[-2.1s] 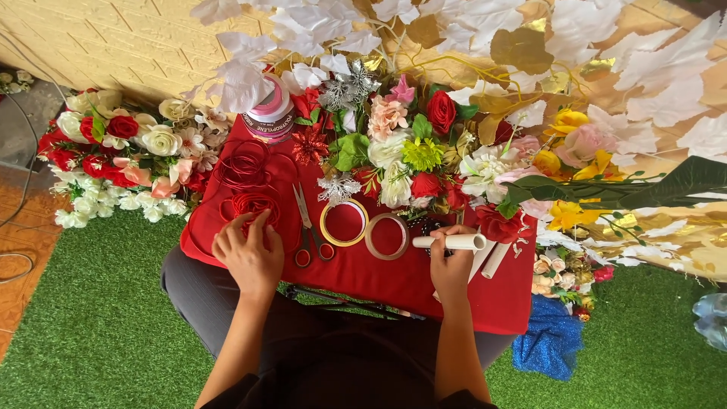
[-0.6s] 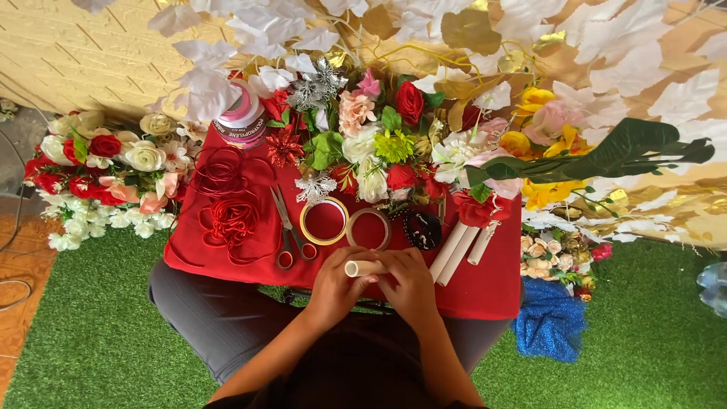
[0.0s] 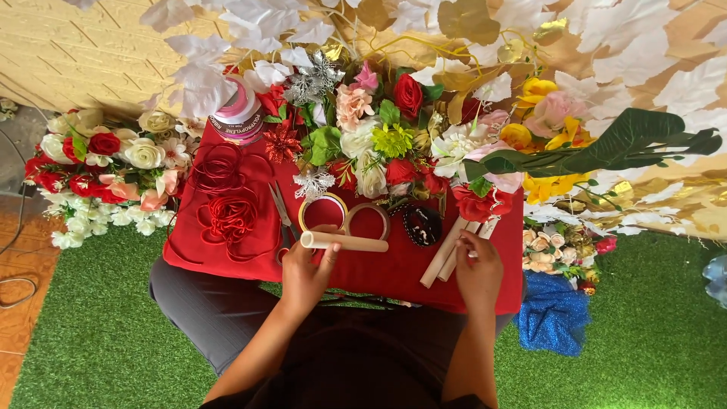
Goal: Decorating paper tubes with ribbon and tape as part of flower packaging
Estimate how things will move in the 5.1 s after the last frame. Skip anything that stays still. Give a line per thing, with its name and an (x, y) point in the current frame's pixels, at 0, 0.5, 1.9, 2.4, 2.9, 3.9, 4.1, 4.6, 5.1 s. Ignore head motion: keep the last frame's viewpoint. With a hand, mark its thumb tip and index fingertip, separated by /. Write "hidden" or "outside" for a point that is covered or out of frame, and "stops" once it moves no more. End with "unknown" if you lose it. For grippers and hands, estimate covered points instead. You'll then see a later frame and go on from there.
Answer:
medium white paper tube: (344, 242) (317, 222) (435, 269) (463, 274) (463, 272) (468, 254) (468, 253) (461, 255) (461, 255)
long white paper tube: (465, 240) (464, 242) (492, 239) (505, 238) (502, 240) (543, 243) (547, 254) (500, 258) (446, 253)
left hand: (341, 243)/(335, 232) (302, 221)/(296, 207) (438, 233)/(423, 214) (490, 231)/(480, 229) (487, 239)/(482, 223) (454, 289)/(465, 258) (449, 286)/(464, 260) (405, 244)/(409, 220) (377, 236)/(385, 211)
right hand: (459, 243)/(460, 233) (455, 248)/(470, 238) (488, 263)/(489, 242) (495, 267)/(499, 246) (493, 266)/(498, 247) (491, 267)/(508, 250) (486, 273)/(519, 250) (431, 277)/(446, 260) (388, 270)/(403, 252)

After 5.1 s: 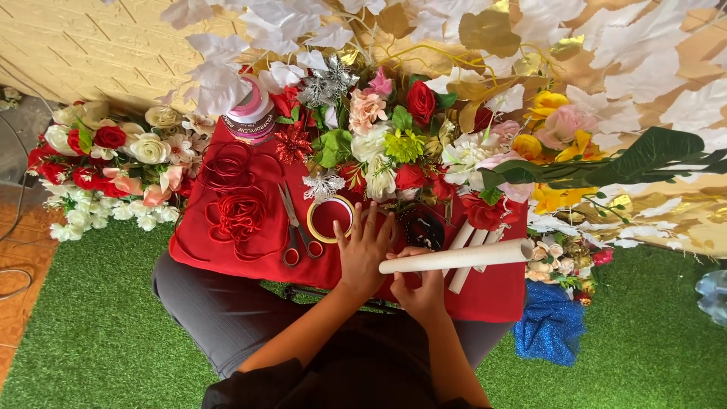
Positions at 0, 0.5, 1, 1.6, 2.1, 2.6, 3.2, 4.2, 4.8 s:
long white paper tube: (456, 258) (447, 257) (443, 253) (368, 257) (373, 247) (379, 258) (281, 269) (261, 268) (289, 243)
yellow tape roll: (331, 218) (331, 218) (331, 218) (331, 218) (331, 218) (331, 218) (331, 218) (333, 222) (358, 235)
left hand: (383, 239)/(393, 214) (364, 234)/(374, 207) (362, 229)/(369, 202) (347, 272)/(383, 233) (356, 250)/(388, 254) (366, 262)/(391, 262) (254, 276)/(287, 272) (231, 287)/(265, 270) (331, 242)/(308, 250)
right hand: (394, 273)/(410, 256) (387, 276)/(400, 257) (385, 272)/(397, 255) (354, 278)/(363, 257) (403, 252)/(393, 241) (429, 220)/(431, 210) (413, 225)/(411, 216) (350, 245)/(346, 235) (370, 264)/(363, 250)

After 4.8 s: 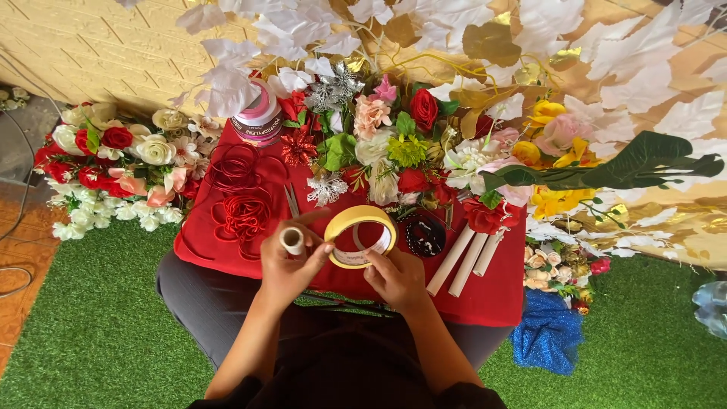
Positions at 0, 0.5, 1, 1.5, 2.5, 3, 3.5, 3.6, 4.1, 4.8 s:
long white paper tube: (293, 242) (323, 260) (354, 275) (354, 272) (379, 286) (382, 279) (381, 273) (381, 273) (382, 271) (379, 263)
yellow tape roll: (360, 236) (368, 232) (366, 232) (370, 235) (379, 242) (398, 245) (400, 244) (399, 244) stops
left hand: (334, 241)/(311, 250) (370, 265)/(342, 270) (378, 263)/(364, 270) (369, 269)/(369, 267) (390, 275)/(392, 275) (395, 276)/(399, 270) (392, 268)/(398, 265) (391, 270)/(397, 265) (389, 272)/(397, 260) (391, 267)/(394, 247)
right hand: (371, 266)/(364, 251) (383, 250)/(373, 239) (387, 253)/(389, 244) (396, 245)/(390, 247) (412, 250)/(409, 249) (426, 254)/(428, 259) (431, 257)/(427, 257) (432, 257)/(427, 257) (431, 255)/(426, 256) (426, 251)/(419, 249)

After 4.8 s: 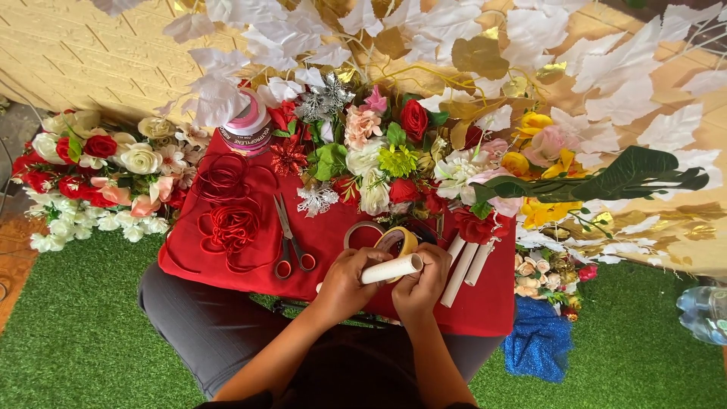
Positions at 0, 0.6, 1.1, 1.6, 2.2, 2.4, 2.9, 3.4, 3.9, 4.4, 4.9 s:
long white paper tube: (373, 274) (371, 262) (374, 262) (362, 265) (274, 243) (272, 243) (251, 242) (240, 242) (294, 253) (306, 258) (307, 263)
yellow tape roll: (395, 249) (385, 251) (381, 250) (374, 260) (292, 257) (291, 255) (273, 255) (263, 257) (312, 258) (325, 260) (319, 276)
scissors with black and red handles: (287, 237) (287, 237) (287, 237) (287, 237) (287, 237) (293, 241) (304, 247) (326, 272) (365, 252) (363, 246) (376, 238)
left hand: (384, 277)/(388, 257) (385, 268)/(385, 245) (386, 264)/(391, 249) (376, 269)/(382, 254) (291, 246)/(291, 244) (290, 240)/(289, 243) (273, 237)/(268, 236) (259, 237)/(260, 230) (318, 250)/(311, 248) (330, 256)/(324, 250) (324, 286)/(334, 261)
right hand: (420, 261)/(412, 259) (420, 255)/(412, 256) (423, 255)/(412, 252) (403, 255)/(395, 244) (323, 262)/(319, 258) (294, 266)/(301, 263) (306, 282)/(320, 264) (328, 296)/(340, 278) (331, 268)/(350, 243) (335, 250)/(354, 236) (345, 249)/(361, 237)

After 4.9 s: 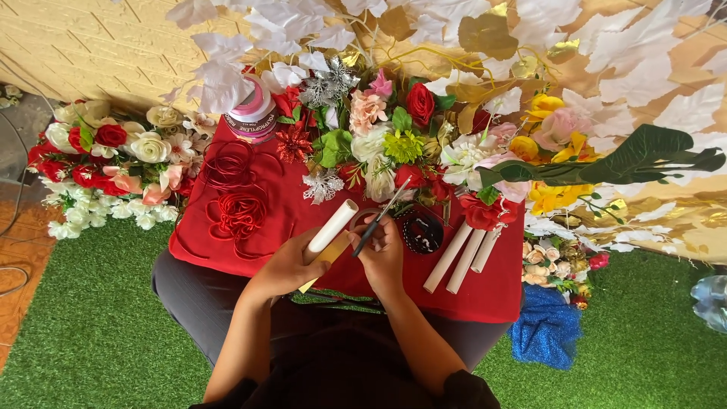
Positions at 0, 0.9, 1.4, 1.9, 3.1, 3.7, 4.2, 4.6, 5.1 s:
long white paper tube: (312, 249) (322, 242) (319, 239) (317, 235) (319, 234) (319, 232) (314, 231) (321, 234) (325, 240)
scissors with black and red handles: (377, 220) (382, 218) (392, 224) (397, 278) (376, 263) (376, 262) (385, 268) (416, 228) (379, 225)
left hand: (329, 272)/(339, 247) (345, 250)/(342, 239) (339, 243)/(338, 236) (337, 242)/(341, 234) (340, 240)/(341, 235) (341, 240)/(344, 235) (334, 231)/(334, 228) (337, 235)/(339, 229) (351, 247)/(350, 226)
right hand: (350, 235)/(367, 223) (355, 235)/(370, 222) (372, 247)/(384, 231) (401, 314)/(400, 293) (381, 295)/(379, 277) (380, 293)/(379, 278) (389, 302)/(390, 282) (381, 261)/(396, 245) (361, 237)/(373, 232)

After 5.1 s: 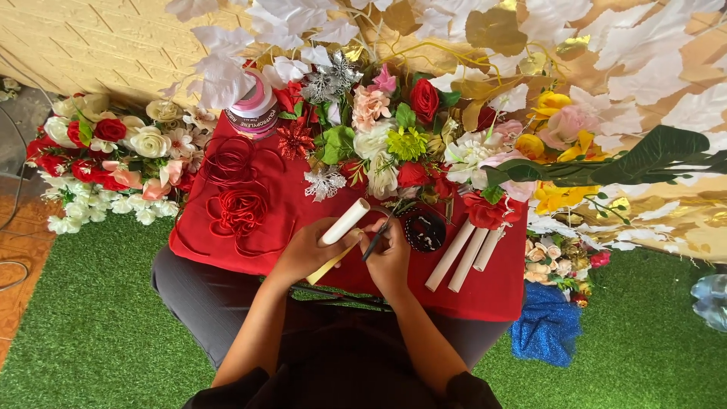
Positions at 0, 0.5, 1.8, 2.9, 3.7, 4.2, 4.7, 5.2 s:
long white paper tube: (326, 240) (322, 246) (338, 232) (333, 227) stops
scissors with black and red handles: (383, 228) (385, 226) (395, 228) (389, 253) stops
left hand: (352, 246)/(352, 225) (338, 258)/(352, 221) (355, 239)/(358, 233) (351, 230)/(357, 225) stops
right hand: (363, 236)/(374, 231) (358, 235)/(373, 229) (375, 241)/(386, 231) (395, 289)/(398, 265) (388, 278)/(394, 266) stops

